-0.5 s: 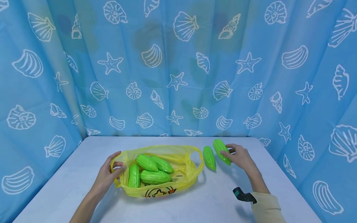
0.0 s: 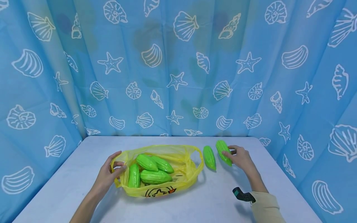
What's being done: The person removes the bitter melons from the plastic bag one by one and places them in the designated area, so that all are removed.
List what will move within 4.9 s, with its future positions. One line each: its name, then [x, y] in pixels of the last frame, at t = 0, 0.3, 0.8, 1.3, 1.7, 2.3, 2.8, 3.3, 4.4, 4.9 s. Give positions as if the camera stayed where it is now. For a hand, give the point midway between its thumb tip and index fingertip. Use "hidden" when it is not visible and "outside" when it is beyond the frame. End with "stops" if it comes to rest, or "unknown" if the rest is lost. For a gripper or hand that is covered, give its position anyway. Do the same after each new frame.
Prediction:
green bitter melon: [224, 152] [224, 154] [224, 157] [223, 158] [222, 158] stops
right hand: [226, 149] [227, 150] [226, 153] [226, 154] [224, 154] [223, 154] [223, 154] [224, 153] [224, 143] [221, 142]

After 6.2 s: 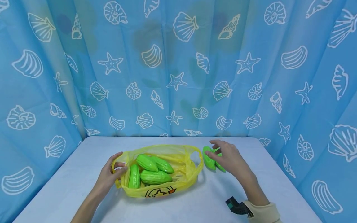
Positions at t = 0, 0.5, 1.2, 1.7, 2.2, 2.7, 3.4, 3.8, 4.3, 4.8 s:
right hand: [209, 146] [204, 150] [194, 158] [189, 161] [179, 164] [171, 163] [164, 161] [159, 159] [153, 154] [152, 155]

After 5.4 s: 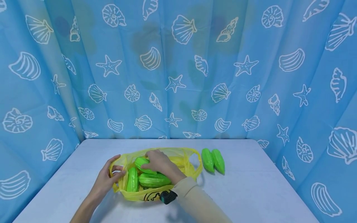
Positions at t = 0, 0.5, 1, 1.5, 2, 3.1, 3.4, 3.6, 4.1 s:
green bitter melon: [145, 165] [145, 165] [145, 165] [146, 164] [149, 164] [164, 162] [169, 162] [173, 160] [188, 157]
right hand: [148, 160] [148, 161] [148, 161] [148, 160] [153, 160] [168, 160] [173, 159] [177, 159] [190, 155]

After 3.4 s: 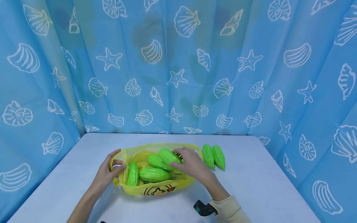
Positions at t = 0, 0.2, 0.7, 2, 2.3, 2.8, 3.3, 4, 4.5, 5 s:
green bitter melon: [170, 158] [174, 156] [188, 153] [218, 146] [222, 145] [227, 145] [231, 146] [233, 149] [234, 153] [232, 156]
right hand: [174, 155] [178, 155] [191, 151] [221, 143] [225, 143] [230, 143] [232, 143] [236, 145] [236, 149] [233, 152]

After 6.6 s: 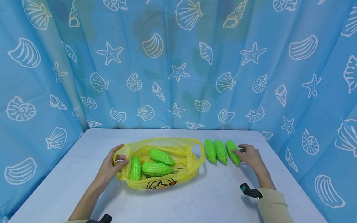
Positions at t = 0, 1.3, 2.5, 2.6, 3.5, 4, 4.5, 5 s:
right hand: [236, 147] [238, 144] [234, 136] [234, 135] [226, 137] [221, 140] [215, 143] [210, 146]

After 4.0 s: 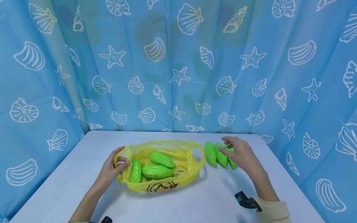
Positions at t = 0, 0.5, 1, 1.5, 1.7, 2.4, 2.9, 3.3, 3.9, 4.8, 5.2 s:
right hand: [221, 143] [215, 146] [211, 148] [207, 151] [206, 152] [198, 157] [190, 158] [178, 157] [170, 158] [160, 164] [159, 166]

